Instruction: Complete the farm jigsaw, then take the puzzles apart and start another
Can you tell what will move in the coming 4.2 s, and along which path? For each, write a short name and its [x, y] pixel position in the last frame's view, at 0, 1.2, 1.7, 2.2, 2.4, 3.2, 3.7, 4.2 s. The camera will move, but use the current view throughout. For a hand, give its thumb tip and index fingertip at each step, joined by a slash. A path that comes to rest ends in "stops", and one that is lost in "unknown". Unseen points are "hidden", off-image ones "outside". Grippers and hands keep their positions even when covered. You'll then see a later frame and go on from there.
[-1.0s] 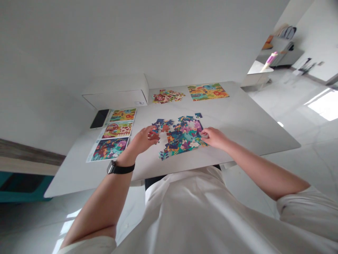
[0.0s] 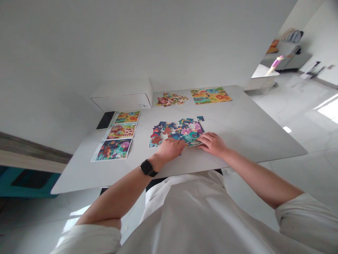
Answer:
left hand: [183, 145]/[182, 146] [184, 138]/[182, 131] [163, 129]/[169, 125] [177, 154]/[177, 142] [171, 156]/[173, 146] [175, 151]/[172, 143] [169, 150]/[169, 142] [174, 149]/[176, 148]
right hand: [199, 145]/[196, 142] [187, 125]/[192, 130] [198, 118]/[197, 119] [187, 137]/[182, 134] [183, 147]/[177, 144] [187, 140]/[184, 137] [183, 146]/[179, 139] [183, 147]/[179, 135]

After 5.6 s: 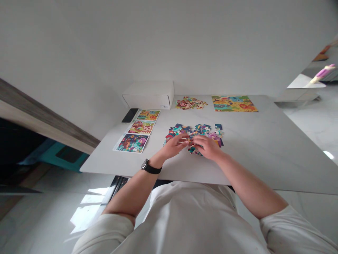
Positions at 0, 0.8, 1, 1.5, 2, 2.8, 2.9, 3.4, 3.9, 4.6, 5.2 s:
left hand: [188, 142]/[189, 136] [193, 153]/[195, 143] [191, 150]/[190, 140] [197, 154]/[197, 149] [193, 144]/[194, 146] [184, 150]/[189, 142] [183, 151]/[190, 142] [193, 143]/[191, 140] [186, 135]/[187, 138] [190, 154]/[190, 144] [188, 147]/[189, 143]
right hand: [193, 145]/[189, 146] [203, 141]/[198, 137] [201, 143]/[198, 139] [203, 141]/[197, 141] [198, 148]/[196, 147] [209, 131]/[210, 135] [209, 131]/[209, 134] [197, 144]/[194, 139] [198, 145]/[192, 136] [197, 152]/[193, 148] [199, 143]/[194, 144]

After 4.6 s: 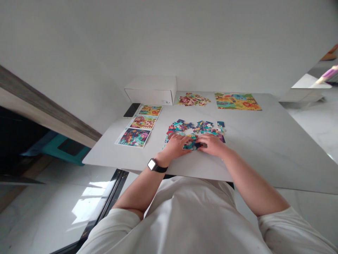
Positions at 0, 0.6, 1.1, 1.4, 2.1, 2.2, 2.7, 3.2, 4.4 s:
left hand: [191, 151]/[192, 141] [190, 144]/[190, 139] [191, 142]/[190, 139] [204, 149]/[207, 140] [204, 150]/[207, 145] [204, 151]/[208, 146] [210, 156]/[215, 150] [205, 157]/[211, 153] [187, 146]/[191, 138]
right hand: [198, 149]/[194, 144] [200, 140]/[196, 140] [208, 134]/[204, 134] [229, 134]/[225, 131] [221, 133]/[220, 131] [216, 135]/[215, 133] [213, 137]/[213, 135] [219, 134]/[217, 130] [207, 140]/[204, 132]

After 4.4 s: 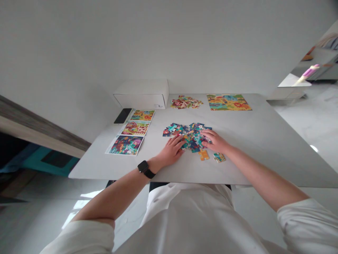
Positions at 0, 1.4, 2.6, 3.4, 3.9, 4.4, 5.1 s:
dark blue jigsaw puzzle: [190, 137] [190, 142] [182, 129] [177, 123] [176, 120] stops
left hand: [182, 151]/[186, 142] [182, 151]/[184, 139] [180, 142]/[182, 127] [175, 133]/[174, 119] [170, 112]/[171, 106] [180, 110]/[180, 105] [180, 105]/[182, 101]
right hand: [202, 143]/[198, 135] [197, 145]/[192, 136] [185, 141]/[185, 125] [183, 134]/[182, 118] [187, 111]/[187, 106] [193, 110]/[193, 104] [194, 107]/[193, 104]

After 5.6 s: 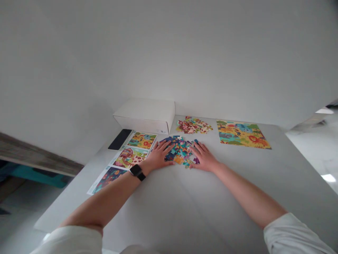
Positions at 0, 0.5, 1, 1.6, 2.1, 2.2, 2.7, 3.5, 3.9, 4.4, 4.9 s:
dark blue jigsaw puzzle: [180, 150] [179, 148] [171, 145] [170, 145] [172, 144] [172, 144] [175, 147] stops
yellow safari animal jigsaw puzzle: [242, 134] [242, 134] [242, 134] [242, 134] [243, 134] [243, 134] [246, 154] [232, 190] [220, 200] [200, 204] [198, 199]
left hand: [174, 164]/[174, 145] [177, 159]/[177, 143] [188, 161]/[188, 146] [189, 162]/[191, 151] [190, 158]/[196, 153] [191, 158]/[196, 153] [193, 178]/[199, 169] [208, 201]/[212, 186] [193, 213]/[200, 195] [178, 182]/[179, 175] [188, 166]/[185, 164]
right hand: [189, 168]/[189, 148] [186, 157]/[186, 143] [195, 145]/[190, 140] [194, 143]/[187, 137] [226, 139]/[230, 134] [226, 140]/[230, 135] [225, 165]/[230, 154] [259, 189]/[258, 181] [248, 198]/[244, 190] [226, 173]/[223, 171] [213, 166]/[213, 168]

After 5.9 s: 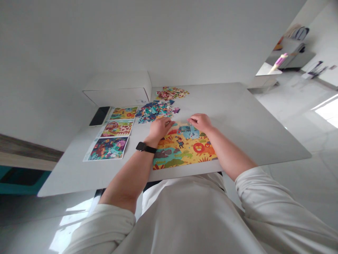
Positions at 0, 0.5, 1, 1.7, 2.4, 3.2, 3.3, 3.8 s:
left hand: [174, 122]/[171, 125] [172, 120]/[169, 123] [174, 117]/[169, 122] [166, 118]/[164, 122] [164, 124]/[166, 119] [183, 133]/[185, 129] [182, 133]/[184, 130] [167, 126]/[167, 123]
right hand: [187, 120]/[191, 125] [190, 115]/[194, 122] [187, 108]/[197, 115] [187, 107]/[193, 115] [193, 121]/[191, 118] [191, 125]/[188, 120] [188, 129]/[184, 124] [202, 130]/[200, 126]

